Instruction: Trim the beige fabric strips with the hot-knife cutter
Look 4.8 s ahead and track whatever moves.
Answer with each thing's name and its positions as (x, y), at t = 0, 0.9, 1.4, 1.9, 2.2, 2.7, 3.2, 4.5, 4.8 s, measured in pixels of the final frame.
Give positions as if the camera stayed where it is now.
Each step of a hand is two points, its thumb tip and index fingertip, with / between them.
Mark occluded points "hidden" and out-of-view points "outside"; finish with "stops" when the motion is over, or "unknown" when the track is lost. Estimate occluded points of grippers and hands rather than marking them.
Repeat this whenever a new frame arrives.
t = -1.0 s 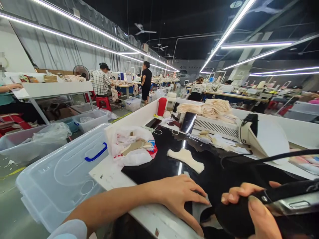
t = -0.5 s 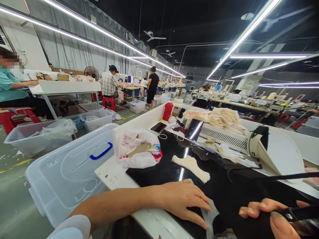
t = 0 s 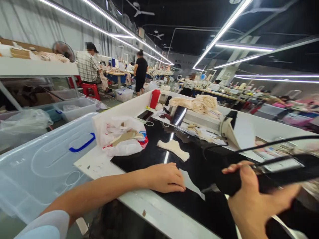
black hot-knife cutter: hidden (243, 164) (247, 167) (242, 166) (242, 165) (245, 167) (249, 168) (248, 177) (246, 177)
translucent mesh fabric piece: (190, 183) (188, 180) (183, 184) (185, 182) (186, 183) (187, 184) (185, 182) stops
left hand: (184, 193)/(184, 193) (181, 182)/(185, 187) (181, 186)/(182, 187) (183, 196)/(183, 189) (182, 197)/(183, 189) (179, 200)/(183, 189) (178, 200)/(186, 190) stops

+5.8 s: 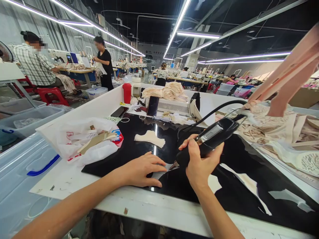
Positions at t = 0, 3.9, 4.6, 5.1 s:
black hot-knife cutter: (209, 139) hidden (237, 138) (237, 138)
translucent mesh fabric piece: (162, 171) (157, 159) (152, 147) (152, 137)
left hand: (162, 189)/(169, 174) (160, 158)/(160, 147) (148, 146)/(149, 137) (148, 132)/(152, 126)

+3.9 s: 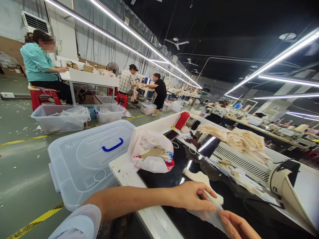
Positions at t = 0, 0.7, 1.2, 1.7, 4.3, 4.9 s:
translucent mesh fabric piece: (209, 212) (207, 192) (205, 180) (200, 179) hidden hidden
left hand: (218, 216)/(217, 201) (202, 188)/(203, 178) (202, 171)/(208, 167) (196, 173)/(200, 170) outside outside

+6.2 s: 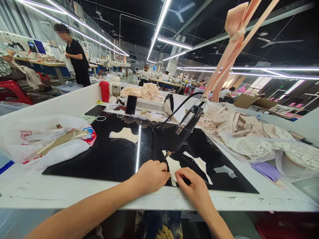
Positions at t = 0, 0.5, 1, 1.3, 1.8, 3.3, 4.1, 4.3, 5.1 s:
translucent mesh fabric piece: (173, 167) (177, 163) (189, 149) (195, 143) (169, 172) (128, 168) (131, 166) (132, 166) (128, 164)
left hand: (168, 178)/(169, 176) (169, 179)/(169, 177) (169, 180)/(171, 176) (170, 179)/(171, 176) (169, 164)/(169, 168) (131, 160)/(128, 161) (132, 158)/(134, 155) (132, 158)/(134, 154) (130, 154)/(131, 152)
right hand: (177, 175)/(176, 179) (182, 158)/(182, 161) (190, 136)/(189, 139) (213, 135)/(208, 139) (180, 162)/(175, 166) (141, 173)/(139, 176) (145, 168)/(144, 170) (145, 167)/(145, 170) (153, 168)/(149, 167)

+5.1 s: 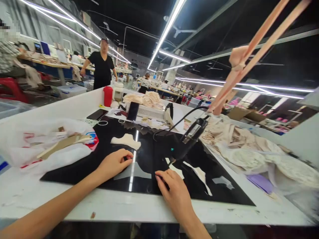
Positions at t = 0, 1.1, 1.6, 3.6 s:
translucent mesh fabric piece: (198, 173) (192, 167) (196, 166) hidden
left hand: (135, 161)/(136, 160) (131, 160)/(135, 157) (131, 159)/(135, 156) (126, 160)/(133, 154)
right hand: (159, 178)/(154, 176) (196, 170)/(195, 171) (200, 167)/(196, 170) unknown

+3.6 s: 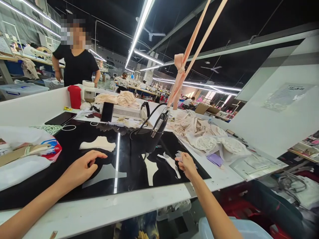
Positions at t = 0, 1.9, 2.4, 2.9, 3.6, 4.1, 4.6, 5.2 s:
translucent mesh fabric piece: hidden (104, 168) (93, 174) (98, 169) (102, 163) (103, 164) (105, 161) (107, 162)
left hand: (95, 166)/(104, 158) (108, 162)/(110, 169) (106, 164)/(109, 163) (103, 159)/(105, 161) (102, 153)/(97, 161) (101, 153)/(96, 162) (101, 155)/(99, 159) (102, 157)/(100, 159)

